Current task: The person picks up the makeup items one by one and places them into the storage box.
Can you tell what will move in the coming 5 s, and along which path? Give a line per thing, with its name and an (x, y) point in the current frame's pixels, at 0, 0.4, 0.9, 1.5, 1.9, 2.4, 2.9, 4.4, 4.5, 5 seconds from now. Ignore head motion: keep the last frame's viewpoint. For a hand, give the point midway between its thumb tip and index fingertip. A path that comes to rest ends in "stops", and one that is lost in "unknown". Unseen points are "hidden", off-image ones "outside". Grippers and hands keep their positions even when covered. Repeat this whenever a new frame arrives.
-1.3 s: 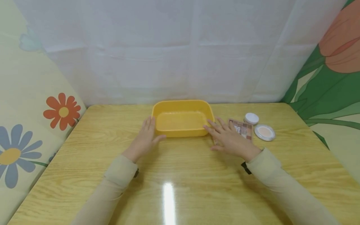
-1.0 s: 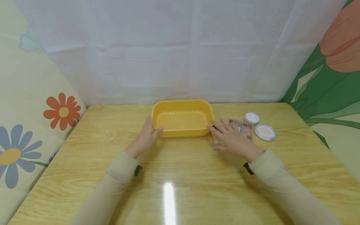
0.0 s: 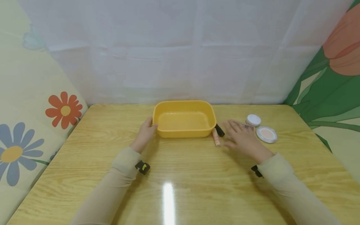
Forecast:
square eyeshadow palette: (242, 131) (242, 131) (241, 132) (241, 133) (240, 132) (240, 133) (240, 133) (248, 134) (249, 134) (252, 135)
right hand: (226, 133) (230, 132) (233, 132) (235, 130) (235, 130) (234, 130) (234, 128) (250, 121) (252, 121) (261, 121)

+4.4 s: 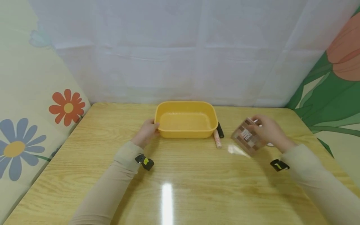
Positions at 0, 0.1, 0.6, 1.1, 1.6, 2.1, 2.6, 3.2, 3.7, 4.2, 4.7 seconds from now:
square eyeshadow palette: (250, 136) (251, 136) (254, 138) (253, 135) (249, 131) (245, 129) (239, 128) (231, 125) (225, 121) (220, 118) (216, 117)
right hand: (252, 123) (254, 124) (263, 124) (267, 122) (264, 118) (261, 117) (256, 116) (247, 114) (242, 110) (237, 108) (234, 107)

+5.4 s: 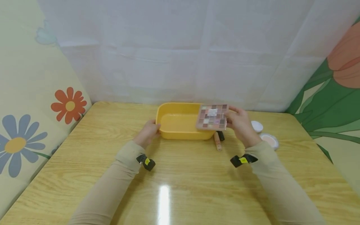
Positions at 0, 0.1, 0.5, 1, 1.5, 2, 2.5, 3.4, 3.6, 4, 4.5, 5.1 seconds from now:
square eyeshadow palette: (213, 117) (211, 117) (207, 117) (202, 116) (197, 117) (193, 117) (190, 118) (182, 119) (181, 119) (178, 120) (176, 121) (176, 122)
right hand: (230, 109) (229, 108) (223, 109) (219, 108) (213, 108) (209, 109) (202, 111) (193, 110) (192, 110) (187, 112) (183, 115) (184, 124)

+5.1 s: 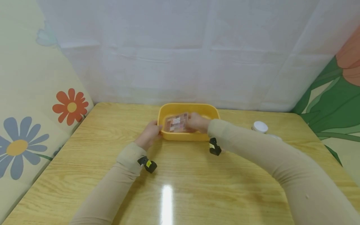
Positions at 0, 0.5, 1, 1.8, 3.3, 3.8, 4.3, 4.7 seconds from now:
right hand: (186, 125) (188, 130) (188, 123) (204, 117) (224, 115) (229, 115) (235, 116) (238, 117)

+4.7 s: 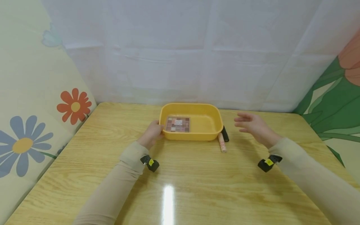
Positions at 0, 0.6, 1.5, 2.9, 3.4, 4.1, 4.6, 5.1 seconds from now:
right hand: (240, 118) (244, 119) (251, 122) (265, 129) (270, 131) (273, 135) (273, 138) (272, 140)

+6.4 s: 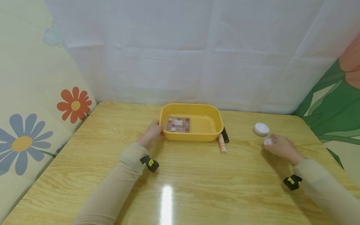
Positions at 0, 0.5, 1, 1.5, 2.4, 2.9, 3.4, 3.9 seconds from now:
round white compact with peach center: (273, 143) (271, 142) (267, 140) (262, 139) (252, 137) (243, 136) (235, 136) (227, 135)
right hand: (273, 141) (268, 140) (266, 138) (260, 137) (249, 136) (240, 134) (233, 134) (225, 133)

